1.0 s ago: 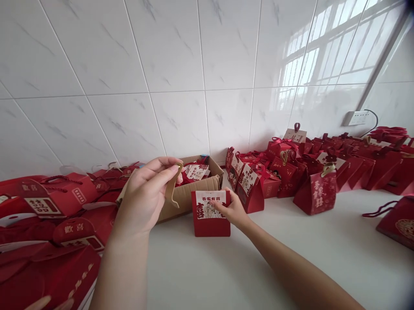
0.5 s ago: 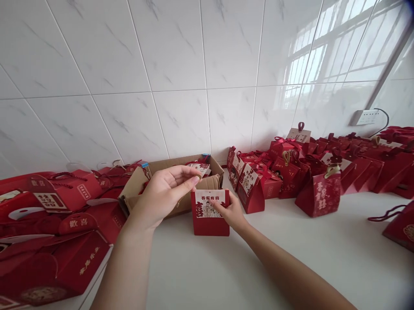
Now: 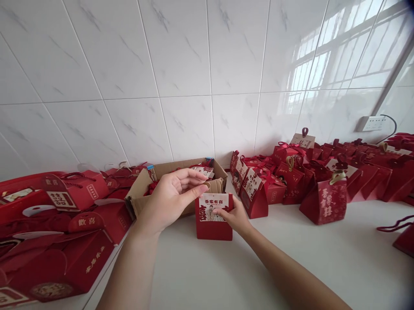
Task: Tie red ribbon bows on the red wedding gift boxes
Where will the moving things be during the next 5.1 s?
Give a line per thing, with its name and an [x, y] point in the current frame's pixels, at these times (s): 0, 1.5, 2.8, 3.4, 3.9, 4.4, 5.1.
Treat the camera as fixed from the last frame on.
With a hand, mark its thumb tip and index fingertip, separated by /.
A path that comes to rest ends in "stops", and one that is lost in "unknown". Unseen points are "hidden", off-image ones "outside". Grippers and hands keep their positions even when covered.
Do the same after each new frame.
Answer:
red gift box with white illustrated card: [214, 217] [226, 206] [226, 204] [230, 199] [229, 223] [228, 205] [247, 198]
tan handle strap: hidden hidden hidden hidden [207, 212] [212, 219] [193, 204]
left hand: [210, 184]/[207, 181] [207, 195]/[220, 198] [206, 191]/[211, 193] [212, 198]/[214, 196] [229, 210]/[225, 214] [204, 180]/[208, 186] [190, 210]/[191, 204]
right hand: [213, 210]/[218, 201] [221, 197]/[231, 199] [222, 197]/[229, 196] [222, 206]/[230, 202] [230, 219]/[237, 210] [243, 218]/[247, 220] [250, 191]/[256, 194]

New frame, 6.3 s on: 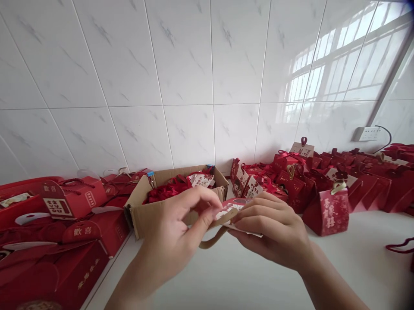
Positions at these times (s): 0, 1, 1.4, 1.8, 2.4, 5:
red gift box with white illustrated card: [238, 212] [235, 212] [236, 212] [236, 215] [238, 212] [292, 210]
tan handle strap: [212, 238] [202, 233] [202, 233] [204, 231] [210, 234] [288, 182]
left hand: [219, 211]/[223, 214] [222, 218]/[233, 219] [223, 220]/[236, 220] [221, 221]/[233, 224] [225, 233]/[235, 236] unknown
right hand: [234, 230]/[238, 235] [233, 228]/[236, 230] [233, 229]/[237, 231] [233, 231]/[234, 231] [238, 229]/[240, 235] [296, 187]/[292, 185]

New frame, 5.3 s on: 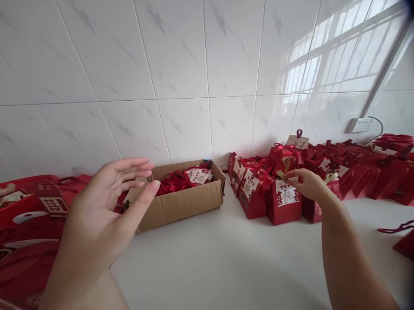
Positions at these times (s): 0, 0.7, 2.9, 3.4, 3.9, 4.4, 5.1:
small square red gift box: hidden hidden [182, 275] [229, 262] stops
red satin ribbon: hidden hidden hidden [261, 235] [246, 236] [257, 247] [253, 245]
left hand: [157, 184]/[148, 163] [182, 183]/[180, 183] [167, 301]/[167, 262] [222, 208]/[221, 216] [228, 210]/[224, 227] [232, 216]/[227, 231] [231, 236]/[228, 240]

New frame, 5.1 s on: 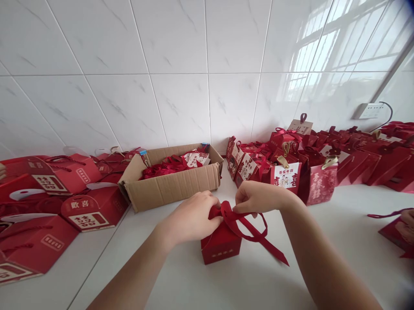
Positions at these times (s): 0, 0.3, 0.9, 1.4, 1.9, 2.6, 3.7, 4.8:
red satin ribbon: [245, 223] [245, 222] [245, 223] [241, 223] [233, 209] [250, 226] [237, 223] [211, 211]
left hand: [223, 215]/[221, 219] [225, 210]/[223, 217] [219, 211]/[220, 219] [217, 193]/[215, 202] [212, 194]/[204, 201] [198, 204]/[201, 197] [199, 206]/[202, 195] [159, 156]/[150, 151]
right hand: [240, 211]/[249, 215] [237, 205]/[249, 209] [235, 208]/[246, 213] [221, 201]/[217, 205] [232, 178]/[234, 184] [238, 171]/[241, 181] [209, 204]/[222, 208] [246, 221]/[248, 216]

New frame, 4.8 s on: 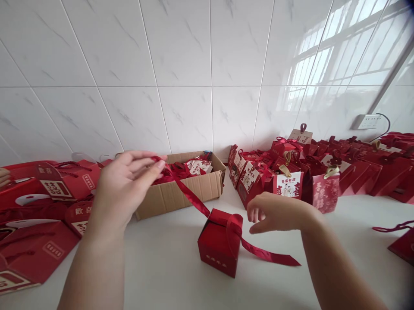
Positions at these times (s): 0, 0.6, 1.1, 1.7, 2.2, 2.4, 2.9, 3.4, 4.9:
small square red gift box: [220, 244] [211, 243] [207, 244] [207, 244] [207, 244] [207, 244] [207, 244] [207, 244] [225, 243]
red satin ribbon: [217, 219] [203, 223] [206, 223] [204, 223] [203, 221] [203, 221] [199, 222] [192, 220] [213, 219]
left hand: [168, 164]/[160, 159] [158, 166]/[147, 159] [155, 168]/[148, 160] [158, 165]/[148, 148] [157, 167]/[154, 160] [154, 166]/[155, 158] [185, 158]/[166, 135] [180, 153]/[172, 155] [191, 159]/[192, 161]
right hand: [251, 231]/[252, 225] [233, 236]/[230, 222] [245, 221]/[251, 225] [255, 192]/[257, 192] [272, 187]/[270, 183] [271, 171]/[268, 177] [260, 151]/[254, 153] [219, 159]/[215, 159] [256, 150]/[253, 153]

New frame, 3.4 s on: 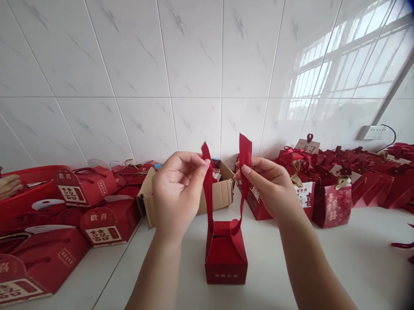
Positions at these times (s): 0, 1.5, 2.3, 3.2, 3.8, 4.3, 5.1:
small square red gift box: [226, 254] [243, 254] [239, 253] stops
red satin ribbon: [223, 228] [241, 228] [238, 229] [238, 226] [238, 220] [227, 213] [228, 205]
left hand: [209, 162]/[202, 165] [220, 169]/[219, 170] [216, 163]/[214, 166] [225, 165]/[222, 167] [244, 178]/[234, 170] [235, 199]/[234, 189] [226, 189]/[227, 186]
right hand: [245, 169]/[240, 169] [278, 160]/[275, 163] [279, 161]/[276, 162] [263, 165]/[258, 165] [245, 174]/[242, 187] [247, 207]/[232, 208] [252, 208]/[238, 202]

